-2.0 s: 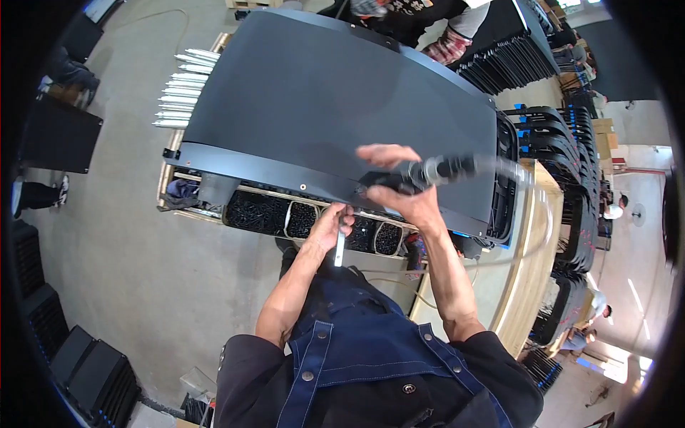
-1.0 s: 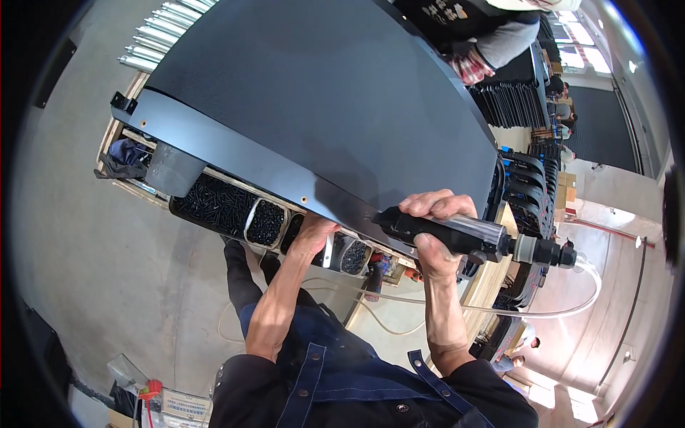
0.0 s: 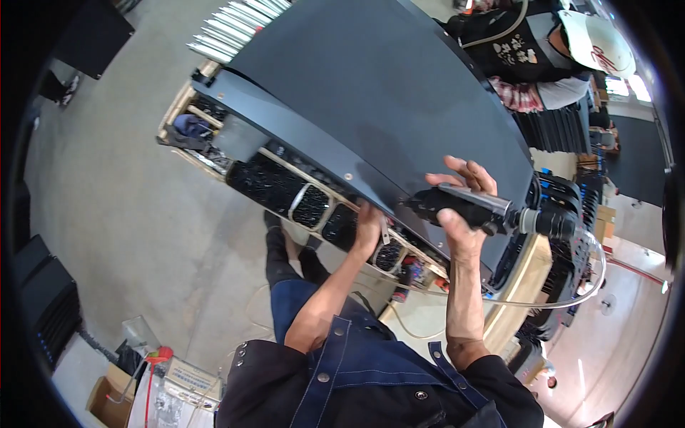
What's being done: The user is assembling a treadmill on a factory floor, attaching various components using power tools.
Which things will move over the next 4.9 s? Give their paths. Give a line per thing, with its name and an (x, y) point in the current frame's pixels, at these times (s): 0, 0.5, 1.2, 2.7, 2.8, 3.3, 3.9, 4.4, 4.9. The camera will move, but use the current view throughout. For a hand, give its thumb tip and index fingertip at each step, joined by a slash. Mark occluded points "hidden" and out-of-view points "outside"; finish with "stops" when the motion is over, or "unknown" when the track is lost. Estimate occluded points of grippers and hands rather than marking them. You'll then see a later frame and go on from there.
black and silver pneumatic screwdriver: (476, 211) (494, 215) (515, 363) (444, 289) (461, 292) stops
silver L-shaped socket wrench: (384, 230) (295, 200) hidden hidden hidden (277, 183) stops
orange pneumatic screwdriver: hidden hidden hidden hidden hidden (455, 333) (470, 356) (490, 337) (501, 330)
handful of small black screws: hidden hidden hidden hidden hidden (324, 225) (341, 240) (415, 298) (447, 292)
left hand: (380, 198)/(378, 194) (286, 196)/(285, 183) (346, 177)/(354, 179) (336, 239)/(331, 216) (333, 236)/(334, 220) (332, 222)/(332, 220) (344, 237)/(350, 236) (415, 296)/(416, 298) (450, 295)/(446, 289)
right hand: (441, 217)/(468, 160) (417, 192)/(447, 180) (474, 347)/(473, 351) (416, 280)/(416, 277) (424, 287)/(424, 282) (467, 343)/(459, 333) (480, 354)/(485, 345) (490, 332)/(502, 320) (504, 324)/(508, 316)

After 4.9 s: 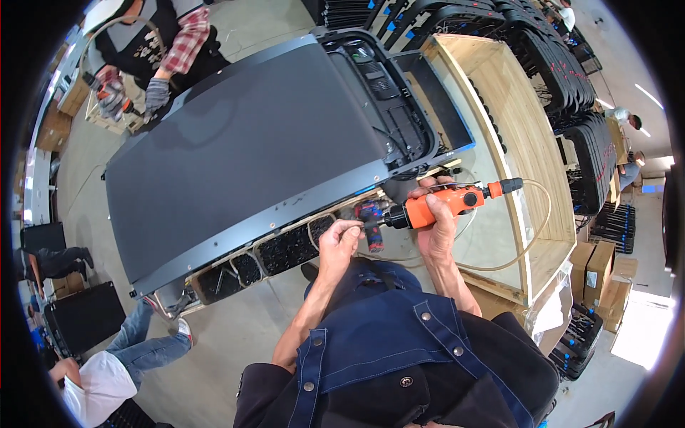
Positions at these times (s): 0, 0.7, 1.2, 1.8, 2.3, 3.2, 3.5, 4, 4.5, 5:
orange pneumatic screwdriver: (444, 204) (390, 154) (401, 148) (431, 165) (392, 188) (269, 214) (260, 208) (272, 223) (210, 270) (160, 279)
handful of small black screws: (356, 227) (381, 202) (367, 219) (345, 223) (310, 233) (279, 244) (267, 257) (251, 259) (225, 267) (208, 265)
left hand: (358, 228)/(359, 223) (373, 196)/(381, 194) (365, 215)/(374, 217) (339, 220)/(348, 216) (311, 232)/(314, 229) (278, 243)/(297, 247) (262, 255)/(282, 260) (242, 260)/(253, 252) (215, 263)/(223, 259) (202, 262)/(210, 267)
right hand: (431, 198)/(440, 178) (366, 174)/(362, 148) (373, 171)/(375, 149) (412, 174)/(412, 134) (372, 185)/(382, 157) (249, 231)/(238, 209) (244, 227)/(236, 201) (256, 229)/(258, 190) (196, 276)/(196, 244) (160, 284)/(144, 270)

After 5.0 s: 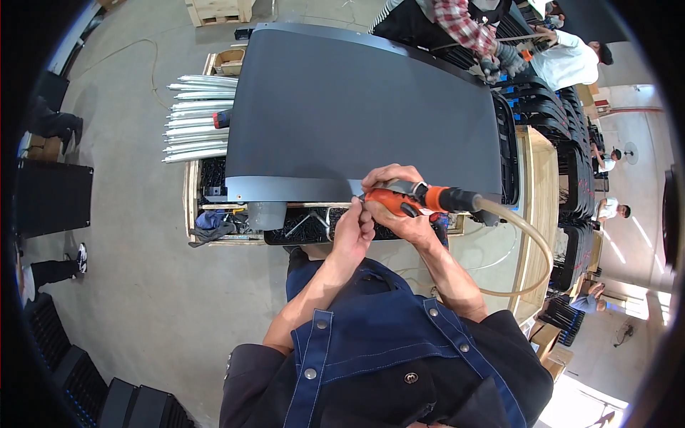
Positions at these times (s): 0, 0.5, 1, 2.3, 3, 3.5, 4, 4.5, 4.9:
orange pneumatic screwdriver: (409, 200) (399, 189) (440, 199) (234, 183) (235, 172) (209, 186) (196, 187) (206, 170) (436, 224)
handful of small black screws: (361, 207) (332, 235) (338, 232) hidden hidden hidden hidden hidden hidden
left hand: (353, 200)/(363, 209) (341, 230)/(344, 222) (331, 237)/(339, 228) (263, 220)/(276, 238) (205, 229)/(211, 219) (226, 206)/(182, 177) (228, 187)/(182, 184) (225, 190)/(188, 189) (313, 237)/(316, 245)
right hand: (369, 203)/(378, 178) (365, 195)/(376, 167) (432, 200)/(438, 165) (214, 204)/(203, 176) (209, 193)/(208, 160) (196, 207)/(195, 167) (198, 216)/(182, 180) (206, 211)/(189, 178) (415, 221)/(427, 216)

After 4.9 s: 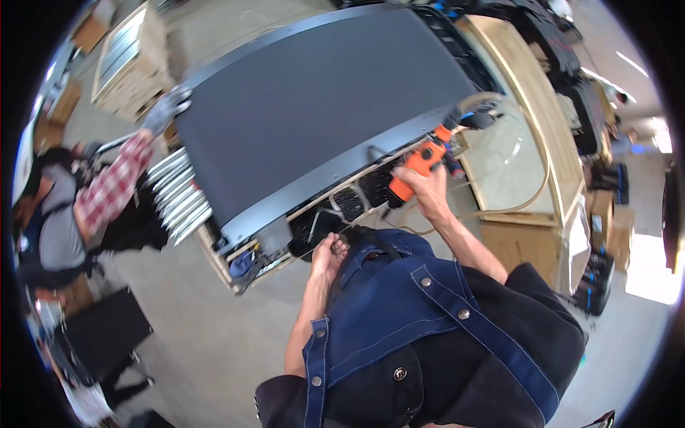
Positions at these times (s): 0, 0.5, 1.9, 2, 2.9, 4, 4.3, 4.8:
orange pneumatic screwdriver: (421, 163) (507, 158) hidden hidden hidden hidden hidden hidden
steel roller with black pulley: hidden hidden (498, 121) (489, 124) (530, 95) (511, 92) (512, 92) (519, 109)
black rubber drive belt loop: hidden hidden hidden hidden hidden (466, 69) (504, 70) (523, 101)
left hand: (330, 232)/(337, 237) (352, 198)/(353, 204) (527, 109)/(525, 106) (526, 110)/(523, 107) (545, 71)/(538, 69) (509, 91)/(502, 95) (515, 87)/(495, 86) (522, 109)/(503, 100)
right hand: (399, 171)/(409, 160) (501, 151)/(505, 152) (495, 125)/(493, 131) (485, 122)/(484, 130) (541, 126)/(538, 122) (469, 73)/(468, 72) (510, 66)/(504, 70) (533, 107)/(528, 102)

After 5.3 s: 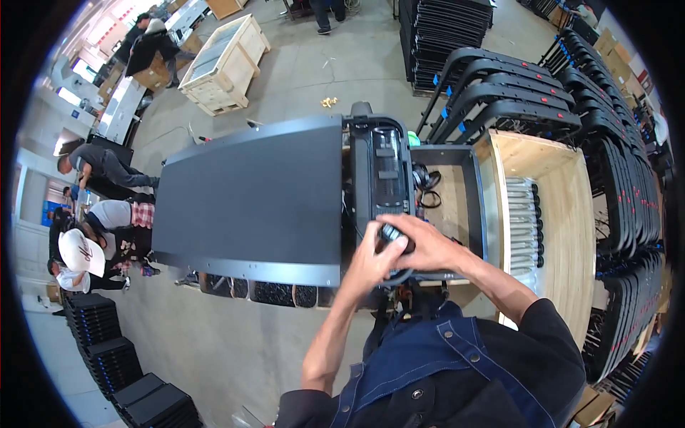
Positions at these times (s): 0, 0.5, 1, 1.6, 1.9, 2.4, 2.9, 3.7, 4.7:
steel roller with black pulley: (390, 244) (314, 120) (261, 131) (297, 116) (308, 118) (352, 122) (355, 114) (354, 269) (359, 116)
black rubber drive belt loop: (394, 235) (383, 90) (317, 91) (297, 111) (306, 115) (353, 120) (356, 112) hidden hidden
dark gray treadmill running belt: (255, 201) (248, 204) (245, 210) (270, 204) stops
left hand: (402, 241)/(390, 227) (325, 133)/(314, 123) (314, 139)/(303, 134) (327, 292)/(324, 289) (328, 287)/(326, 287) (358, 289)/(354, 290) (361, 280)/(348, 279) (353, 278)/(345, 281) (349, 269)/(362, 269)
right hand: (393, 263)/(382, 219) (368, 87)/(382, 90) (303, 94)/(321, 97) (295, 120)/(296, 114) (306, 112)/(326, 115) (359, 118)/(368, 124) (363, 105)/(367, 111) (405, 264)/(404, 263) (383, 279)/(385, 276)

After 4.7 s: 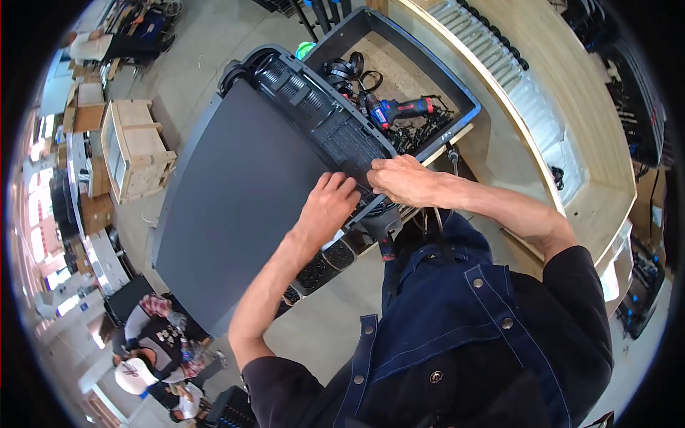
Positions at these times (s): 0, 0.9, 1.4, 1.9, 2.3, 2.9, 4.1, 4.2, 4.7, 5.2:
blue cordless drill with long bit: (389, 110) (389, 110) (388, 110) (500, 88) (474, 164) (463, 141) (468, 109) (488, 92) (465, 77) (432, 139)
left hand: (344, 207)/(355, 196) (348, 212)/(347, 205) (352, 215)/(352, 208) (348, 212)/(349, 205) (351, 214)/(350, 208) (347, 213)/(348, 209) (274, 232)/(255, 225) (274, 233)/(256, 227) (277, 229)/(258, 223) (274, 246)/(258, 234)
right hand: (383, 190)/(383, 185) (373, 176)/(368, 171) (410, 111)/(393, 95) (499, 118)/(489, 102) (473, 197)/(464, 176) (468, 174)/(463, 164) (469, 147)/(461, 127) (476, 125)/(475, 110) (472, 104)/(482, 86) (390, 249)/(387, 237)

